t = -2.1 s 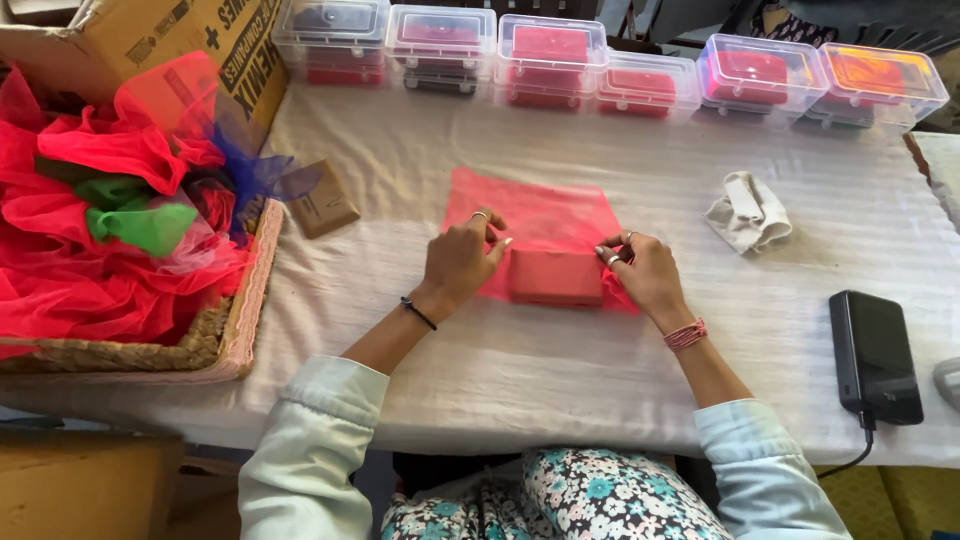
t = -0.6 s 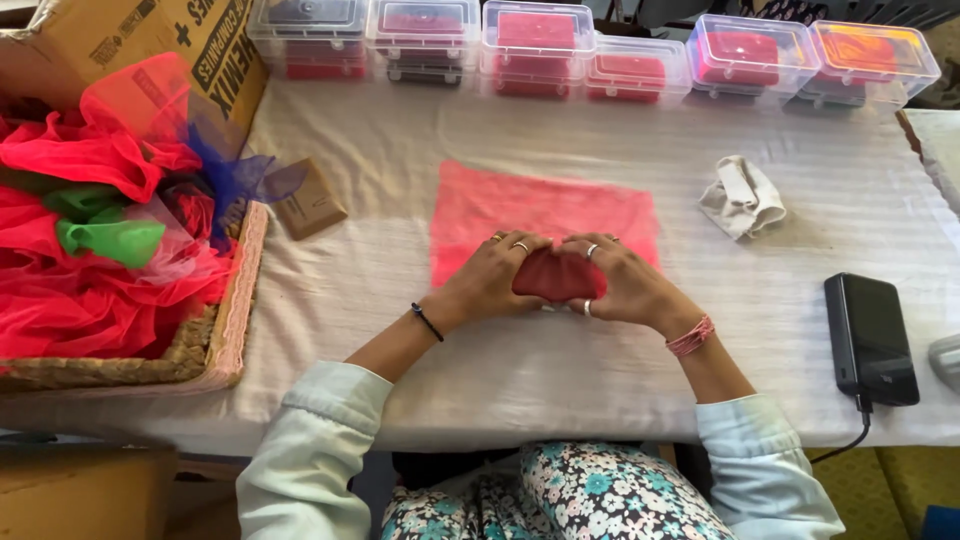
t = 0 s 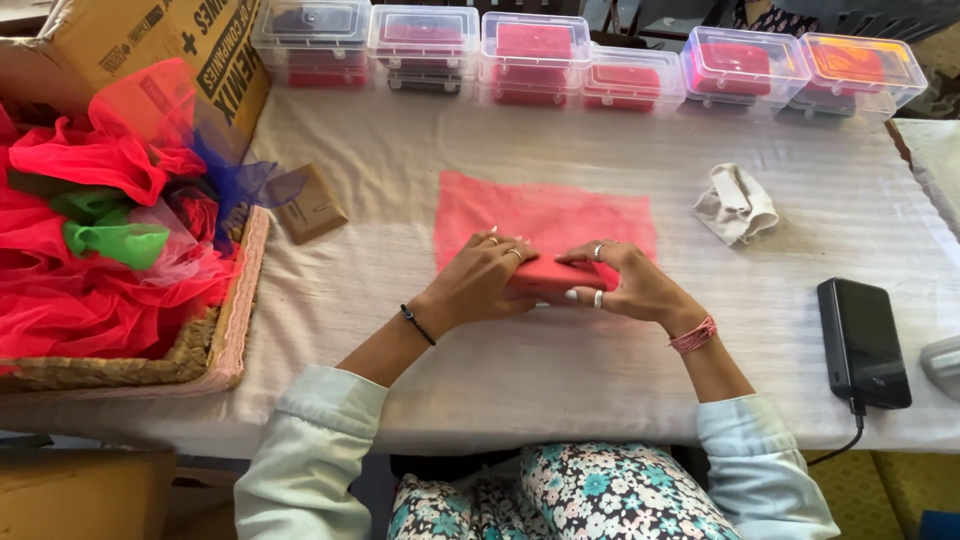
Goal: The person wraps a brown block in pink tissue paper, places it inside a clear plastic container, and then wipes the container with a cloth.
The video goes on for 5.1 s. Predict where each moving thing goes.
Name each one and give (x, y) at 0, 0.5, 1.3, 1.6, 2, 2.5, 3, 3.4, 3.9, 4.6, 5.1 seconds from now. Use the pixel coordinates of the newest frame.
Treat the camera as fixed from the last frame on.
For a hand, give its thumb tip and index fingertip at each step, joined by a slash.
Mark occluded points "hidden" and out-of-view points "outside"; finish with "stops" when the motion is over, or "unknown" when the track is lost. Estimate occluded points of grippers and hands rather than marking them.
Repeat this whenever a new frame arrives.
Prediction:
brown block: (558, 278) (555, 250) (557, 260) (559, 277) (561, 273) (561, 273) (561, 273) (561, 273) (557, 285) (559, 278) (556, 274)
sheer pink wrapping sheet: (545, 231) (543, 224) (545, 252) (544, 264) (547, 264) (547, 264) (553, 260) (557, 261) (551, 280) (556, 275) (550, 269)
left hand: (535, 304)/(534, 253) (526, 257)/(506, 248) (505, 254)/(484, 260) (493, 278)/(463, 289) (491, 230)/(474, 212) (520, 231)/(511, 199) (520, 232)/(520, 221) (521, 223)/(523, 222) (540, 254)/(543, 241) (526, 254)/(535, 242) (519, 255)/(522, 246)
right hand: (576, 306)/(564, 262) (581, 250)/(591, 231) (594, 248)/(611, 247) (592, 268)/(611, 269) (606, 222)/(614, 206) (592, 221)/(591, 212) (584, 222)/(587, 222) (595, 225)/(594, 229) (578, 252)/(593, 248) (574, 316)/(568, 249) (567, 305)/(559, 249)

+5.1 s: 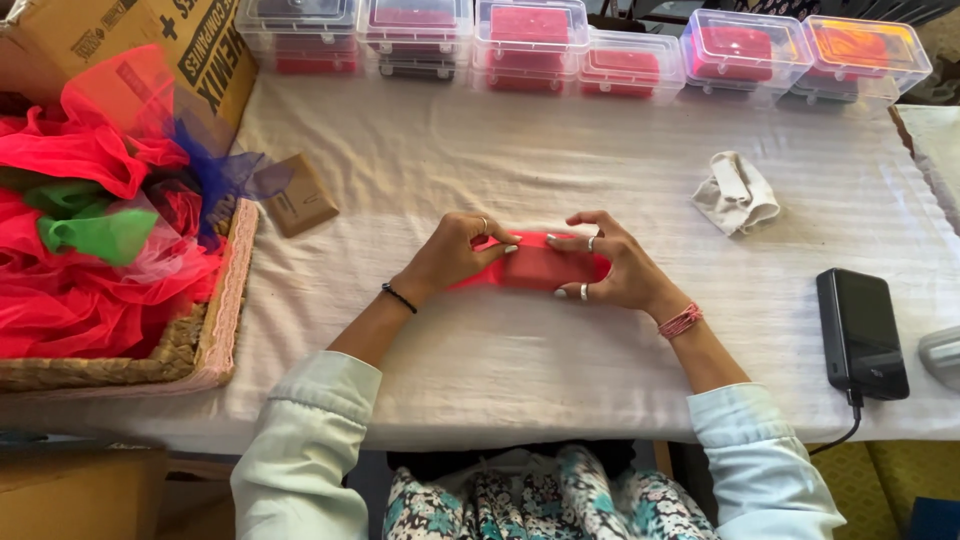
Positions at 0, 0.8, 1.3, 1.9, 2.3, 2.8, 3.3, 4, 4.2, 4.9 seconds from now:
brown block: (547, 267) (556, 256) (582, 222) (526, 259) (531, 272) (541, 279) (545, 284) (553, 286) (553, 284) (542, 284)
sheer pink wrapping sheet: (542, 262) (548, 255) (560, 210) (511, 251) (518, 260) (538, 270) (544, 279) (553, 283) (553, 281) (542, 277)
left hand: (510, 248)/(513, 239) (503, 252)/(509, 241) (487, 215)/(484, 212) (481, 214)/(500, 197) (494, 236)/(508, 212) (500, 261)/(528, 231) (511, 260)/(533, 236) (532, 266)/(540, 247) (533, 267)/(541, 248) (520, 239)/(522, 238)
right hand: (559, 298)/(551, 242) (571, 290)/(559, 237) (573, 260)/(584, 210) (521, 292)/(525, 251) (526, 300)/(527, 248) (531, 304)/(545, 255) (545, 264)/(543, 247) (556, 273)/(560, 262) (561, 272)/(565, 257) (563, 320)/(553, 274)

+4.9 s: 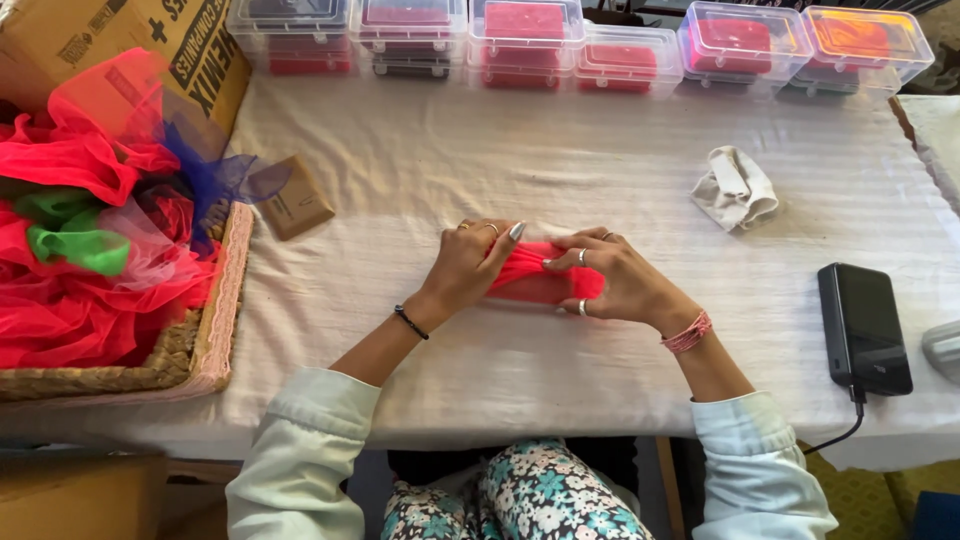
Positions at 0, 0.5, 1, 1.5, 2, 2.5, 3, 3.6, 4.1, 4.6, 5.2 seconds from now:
brown block: (540, 279) (532, 278) (525, 283) (528, 282) (529, 284) (533, 280) (532, 279) (544, 279) (554, 305) (557, 322) (547, 319)
sheer pink wrapping sheet: (540, 272) (532, 272) (531, 269) (531, 266) (533, 267) (534, 268) (540, 256) (546, 254) (558, 281) (562, 307) (551, 309)
left hand: (518, 233)/(520, 232) (508, 226)/(505, 242) (507, 245)/(506, 245) (519, 254)/(520, 244) (526, 262)/(514, 236) (526, 253)/(523, 233) (537, 269)/(522, 223) (545, 277)/(549, 239) (565, 292)/(563, 254) (573, 312)/(569, 264) (565, 305)/(564, 258)
right hand: (562, 314)/(551, 268) (570, 296)/(550, 273) (559, 284)/(540, 270) (562, 283)/(539, 267) (548, 268)/(546, 256) (560, 262)/(542, 254) (562, 268)/(544, 253) (553, 265)/(594, 191) (597, 236)/(566, 218) (579, 256)/(568, 254) (618, 262)/(590, 256)

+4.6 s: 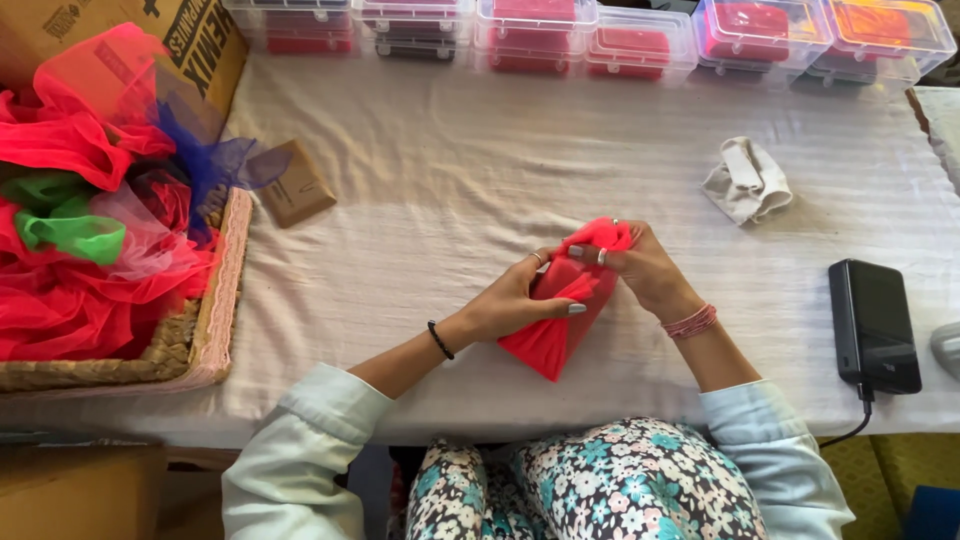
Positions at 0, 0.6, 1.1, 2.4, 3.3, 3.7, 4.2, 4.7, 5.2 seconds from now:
brown block: (559, 315) (548, 312) (548, 308) (543, 295) (536, 286) (539, 280) (525, 259) (571, 221) (574, 233)
sheer pink wrapping sheet: (564, 300) (553, 301) (552, 299) (543, 293) (536, 286) (539, 280) (525, 259) (571, 221) (574, 233)
left hand: (576, 306)/(572, 256) (568, 298)/(567, 249) (567, 291)/(563, 249) (561, 277)/(556, 240) (523, 255)/(531, 230) (528, 261)/(527, 216) (512, 247)/(505, 203) (522, 231)/(518, 210) (540, 252)/(546, 223)
right hand: (583, 248)/(571, 246) (622, 254)/(593, 248) (600, 250)/(587, 233) (596, 242)/(582, 228) (559, 278)/(540, 264) (559, 283)/(537, 269) (519, 317)/(516, 277) (602, 231)/(602, 201) (633, 219)/(613, 202)

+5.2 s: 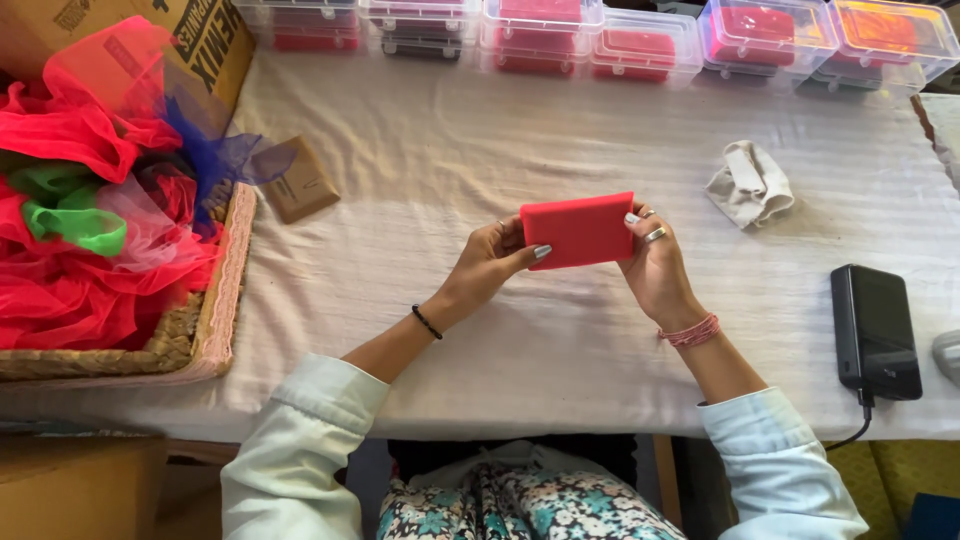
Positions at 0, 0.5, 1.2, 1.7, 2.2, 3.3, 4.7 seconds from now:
brown block: (578, 231) (574, 236) (562, 242) (552, 240) (558, 261) (584, 207) (573, 210)
sheer pink wrapping sheet: (578, 231) (574, 236) (562, 242) (552, 240) (558, 261) (584, 207) (573, 210)
left hand: (544, 250)/(550, 220) (543, 261)/(553, 242) (535, 261)/(548, 245) (527, 267)/(550, 225) (533, 280)/(554, 243) (522, 214)/(500, 177) outside
right hand: (636, 218)/(617, 201) (635, 217)/(608, 218) (615, 223)/(593, 211) (601, 243)/(592, 207) (587, 267)/(575, 226) (610, 186)/(604, 191) (623, 177)/(626, 167)

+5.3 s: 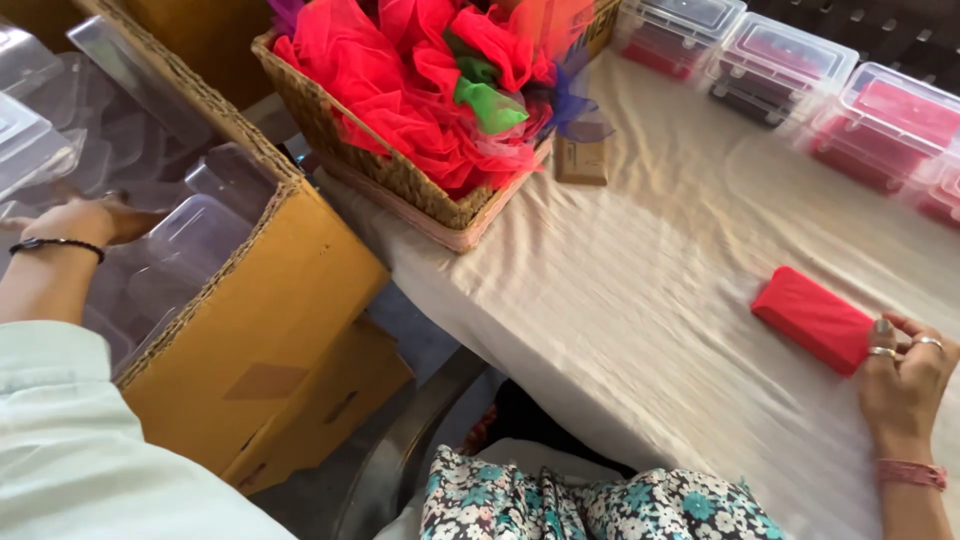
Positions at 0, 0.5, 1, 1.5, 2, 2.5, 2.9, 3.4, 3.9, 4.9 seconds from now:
clear plastic container: hidden hidden hidden (895, 316) (859, 343) (852, 338) (846, 329) (844, 336) (852, 331) (832, 326)
white cloth: outside outside outside outside outside outside outside outside (945, 328) (883, 340)
right hand: (883, 328)/(889, 334) (882, 331)/(890, 330) (882, 338)/(894, 337) outside/(958, 341) (919, 367)/(925, 343) (923, 385)/(930, 344) (917, 369)/(930, 343) outside outside (879, 369)/(886, 338)

